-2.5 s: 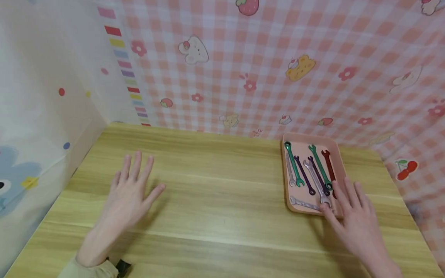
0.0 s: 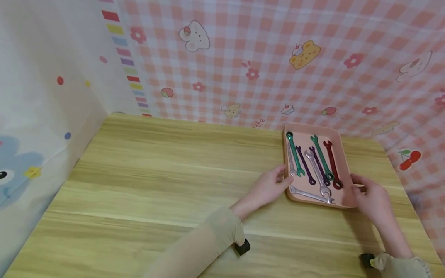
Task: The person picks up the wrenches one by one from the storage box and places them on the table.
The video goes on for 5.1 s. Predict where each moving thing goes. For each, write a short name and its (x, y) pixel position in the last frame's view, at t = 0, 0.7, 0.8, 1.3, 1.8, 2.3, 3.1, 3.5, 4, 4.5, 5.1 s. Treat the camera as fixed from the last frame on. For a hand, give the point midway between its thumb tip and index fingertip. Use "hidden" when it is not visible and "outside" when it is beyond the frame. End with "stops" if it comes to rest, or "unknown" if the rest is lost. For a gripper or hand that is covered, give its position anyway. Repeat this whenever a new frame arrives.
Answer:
pink plastic tray: (317, 164) (310, 164) (307, 164) (289, 164) (268, 164) (250, 163) (243, 163) stops
left hand: (286, 168) (278, 170) (275, 170) (257, 172) (237, 174) (219, 174) (212, 166) stops
right hand: (345, 179) (336, 180) (333, 180) (313, 180) (292, 178) (275, 177) (267, 176) (266, 177) (265, 169) (253, 164) (246, 151)

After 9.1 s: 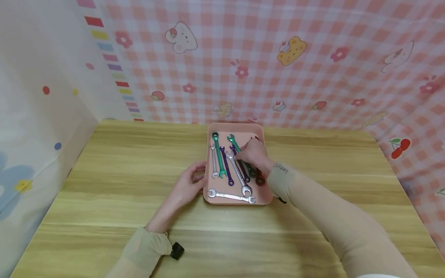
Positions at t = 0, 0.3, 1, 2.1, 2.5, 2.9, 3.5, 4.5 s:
green ratchet wrench: (241, 152) (240, 152) (239, 149) (286, 157) (293, 162) (289, 168) (278, 169) (275, 169)
right hand: (236, 155) (237, 155) (235, 149) (278, 153) (285, 159) (282, 164) (272, 167) (272, 166)

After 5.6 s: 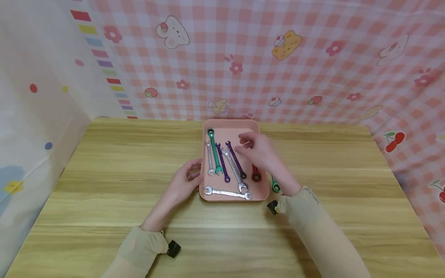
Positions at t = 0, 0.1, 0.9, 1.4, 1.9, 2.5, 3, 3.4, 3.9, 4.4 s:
purple ratchet wrench: (236, 159) (236, 159) (236, 159) (236, 160) (236, 156) (238, 153) (237, 153) (237, 151) (237, 147) (239, 139)
right hand: (236, 142) (234, 141) (230, 147) (230, 149) (230, 145) (232, 145) (231, 143) (231, 144) (234, 138) (234, 126)

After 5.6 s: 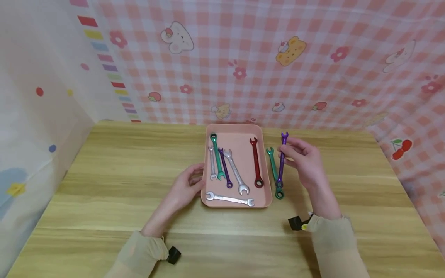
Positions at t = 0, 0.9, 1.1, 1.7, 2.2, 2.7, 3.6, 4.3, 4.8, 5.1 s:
purple ratchet wrench: (282, 160) (296, 162) (292, 164) (288, 171) (286, 173) (287, 173) (286, 173) (285, 170) stops
right hand: (278, 143) (291, 147) (286, 151) (281, 157) (279, 159) (279, 159) (279, 159) (277, 144) (263, 146) (256, 148)

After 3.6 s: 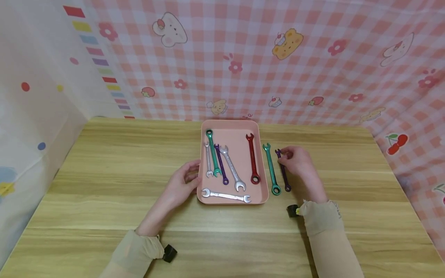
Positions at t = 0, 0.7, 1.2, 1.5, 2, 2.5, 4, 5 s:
right hand: (276, 155) (273, 140) (260, 142) (253, 144) (237, 150) (228, 155) (224, 162) (223, 158)

